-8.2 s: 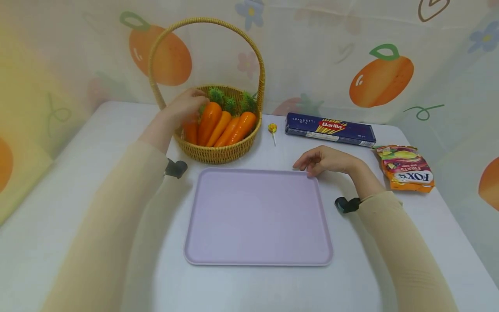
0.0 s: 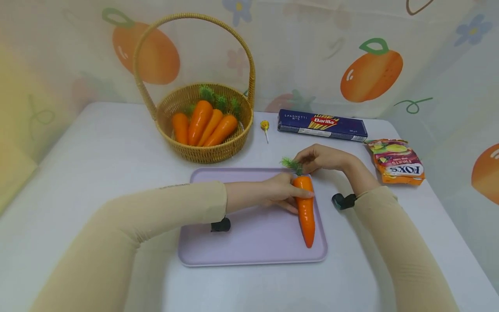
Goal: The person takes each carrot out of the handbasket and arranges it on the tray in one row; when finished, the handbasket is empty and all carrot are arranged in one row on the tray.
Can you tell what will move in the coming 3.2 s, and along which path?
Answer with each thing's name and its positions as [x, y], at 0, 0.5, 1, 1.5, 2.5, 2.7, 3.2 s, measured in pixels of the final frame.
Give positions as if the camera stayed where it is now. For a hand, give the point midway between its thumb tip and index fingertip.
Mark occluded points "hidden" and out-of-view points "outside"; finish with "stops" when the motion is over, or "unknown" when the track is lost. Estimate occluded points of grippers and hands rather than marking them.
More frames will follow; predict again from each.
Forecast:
left hand: [303, 192] [303, 192] [302, 196] [300, 196] [294, 166] [291, 147] [256, 95]

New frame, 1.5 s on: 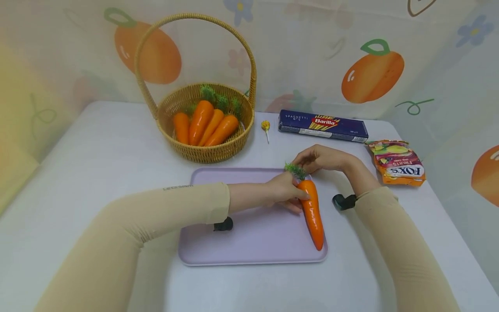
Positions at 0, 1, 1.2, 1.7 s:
left hand: [301, 196] [295, 166] [291, 147] [257, 95]

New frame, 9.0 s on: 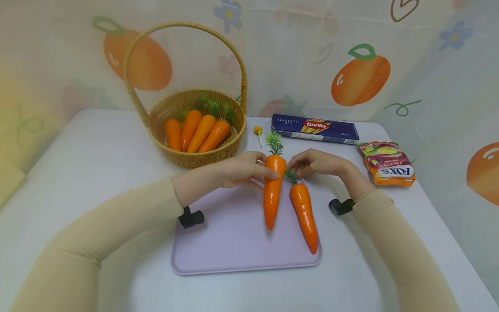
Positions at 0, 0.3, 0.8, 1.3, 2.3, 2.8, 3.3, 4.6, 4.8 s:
orange toy carrot with green top: [273, 189] [276, 201] [279, 208] [282, 213] [287, 217] stops
left hand: [270, 170] [273, 182] [276, 189] [279, 195] [280, 199] [278, 199] [275, 199] [268, 162] [261, 143]

